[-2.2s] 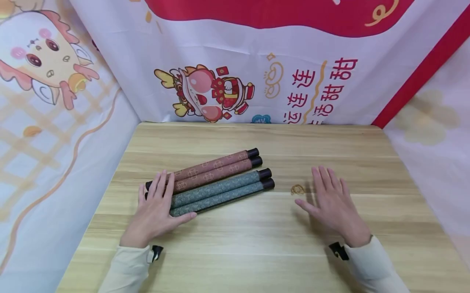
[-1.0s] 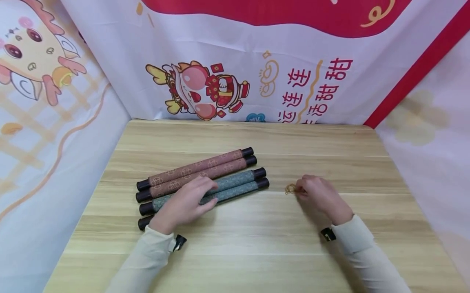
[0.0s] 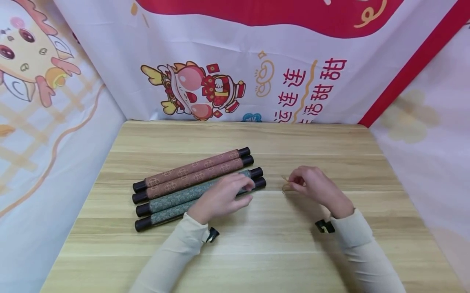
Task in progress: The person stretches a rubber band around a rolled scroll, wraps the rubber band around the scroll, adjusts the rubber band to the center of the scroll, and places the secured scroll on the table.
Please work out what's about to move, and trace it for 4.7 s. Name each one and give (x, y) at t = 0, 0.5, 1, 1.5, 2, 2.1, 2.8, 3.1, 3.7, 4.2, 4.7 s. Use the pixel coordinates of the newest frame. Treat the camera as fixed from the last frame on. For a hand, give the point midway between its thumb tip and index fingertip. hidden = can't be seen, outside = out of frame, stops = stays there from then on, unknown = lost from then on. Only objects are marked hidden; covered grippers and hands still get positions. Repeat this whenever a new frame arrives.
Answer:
yellow rubber band: (286, 181) (268, 176) (257, 181) (255, 182) (251, 178) (251, 179) (251, 176) (252, 173) (253, 174) (252, 177) (253, 181)
yellow rubber band: (286, 186) (267, 175) hidden hidden hidden hidden hidden (285, 191) stops
left hand: (249, 193) (257, 189) (254, 185) (250, 185) (241, 179) (239, 177) (232, 173) (228, 171) (231, 173) (235, 176) (242, 181)
right hand: (286, 184) (268, 182) (255, 184) (251, 186) (255, 185) (256, 185) (264, 180) (268, 178) (267, 178) (262, 181) (256, 182)

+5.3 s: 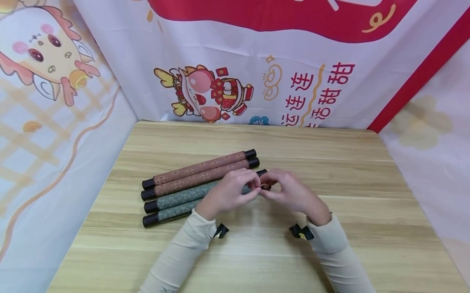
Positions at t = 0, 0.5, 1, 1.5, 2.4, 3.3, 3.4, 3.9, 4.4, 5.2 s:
green rolled scroll: (206, 199) (206, 199) (206, 199) (206, 199) (206, 199) (207, 200) (207, 200) (207, 200) (210, 203) (215, 207)
yellow rubber band: (261, 186) (260, 181) (261, 178) (271, 180) (280, 185) (279, 186) (279, 185) (283, 180) (281, 179) (278, 181)
left hand: (255, 189) (249, 182) (245, 179) (248, 184) (237, 185) (244, 187) (244, 188) (245, 187) (248, 192) (254, 199)
right hand: (254, 188) (263, 185) (269, 179) (270, 180) (279, 183) (278, 183) (279, 182) (284, 180) (284, 178) (278, 181)

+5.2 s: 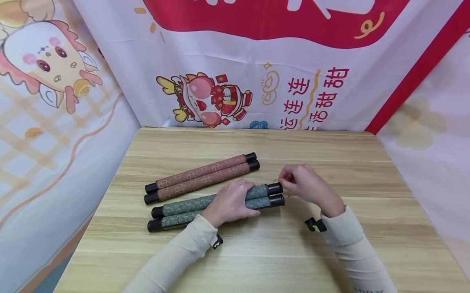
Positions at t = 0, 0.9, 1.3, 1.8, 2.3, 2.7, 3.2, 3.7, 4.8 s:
green rolled scroll: (216, 207) (212, 199) (212, 198) (213, 202) (216, 205) (221, 208) (224, 209) (222, 204) (219, 201)
yellow rubber band: (276, 181) (274, 175) (273, 176) (271, 182) (272, 185) (277, 191) (272, 192) (270, 190) (266, 189)
left hand: (254, 199) (248, 183) (248, 183) (251, 189) (255, 196) (259, 199) (263, 203) (260, 194) (255, 186)
right hand: (276, 182) (275, 185) (273, 186) (269, 186) (270, 184) (271, 184) (268, 187) (270, 191) (266, 195)

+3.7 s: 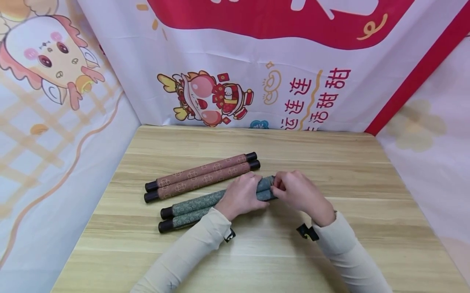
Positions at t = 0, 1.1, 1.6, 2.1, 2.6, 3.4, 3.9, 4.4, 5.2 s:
green rolled scroll: (222, 203) (219, 199) (221, 202) (219, 202) (217, 200) (212, 179) (206, 173) (214, 183) (211, 186)
yellow rubber band: (271, 189) (267, 188) (267, 187) (266, 181) (263, 179) (253, 165) (251, 161) (249, 175) (257, 159)
left hand: (261, 193) (256, 185) (258, 191) (259, 182) (264, 179) (247, 158) (239, 148) (255, 157) (248, 153)
right hand: (271, 190) (266, 194) (265, 184) (263, 171) (260, 178) (257, 194) (256, 200) (245, 201) (273, 187)

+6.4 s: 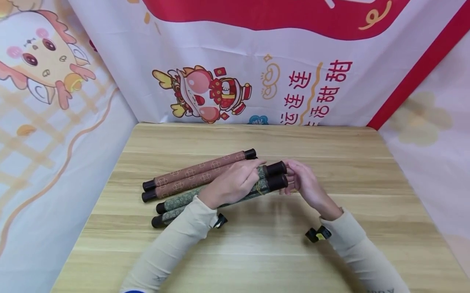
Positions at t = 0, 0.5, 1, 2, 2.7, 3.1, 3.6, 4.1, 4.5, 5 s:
yellow rubber band: (261, 181) (264, 179) (264, 179) (257, 181) (253, 183) hidden hidden hidden (245, 188) (234, 190)
left hand: (259, 165) (272, 173) (270, 179) (263, 181) (260, 184) (265, 178) (256, 188) (267, 178) (257, 186) (236, 192)

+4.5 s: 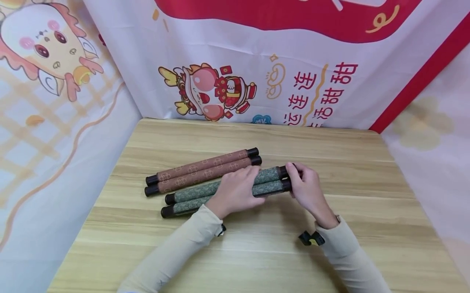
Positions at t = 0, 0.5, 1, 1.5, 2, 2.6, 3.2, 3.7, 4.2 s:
green rolled scroll: (228, 190) (229, 190) (231, 190) (227, 191) (230, 191) (221, 186) (185, 154) (173, 147) (171, 146)
yellow rubber band: (248, 186) (236, 188) (237, 190) (231, 191) (233, 191) (221, 186) (189, 153) (177, 145) (178, 142)
left hand: (259, 184) (238, 190) (246, 186) (235, 188) (234, 188) (223, 185) (192, 151) (180, 143) (180, 145)
right hand: (282, 168) (282, 167) (284, 166) (281, 166) (282, 167) (291, 168) (292, 180) (300, 184) (298, 187)

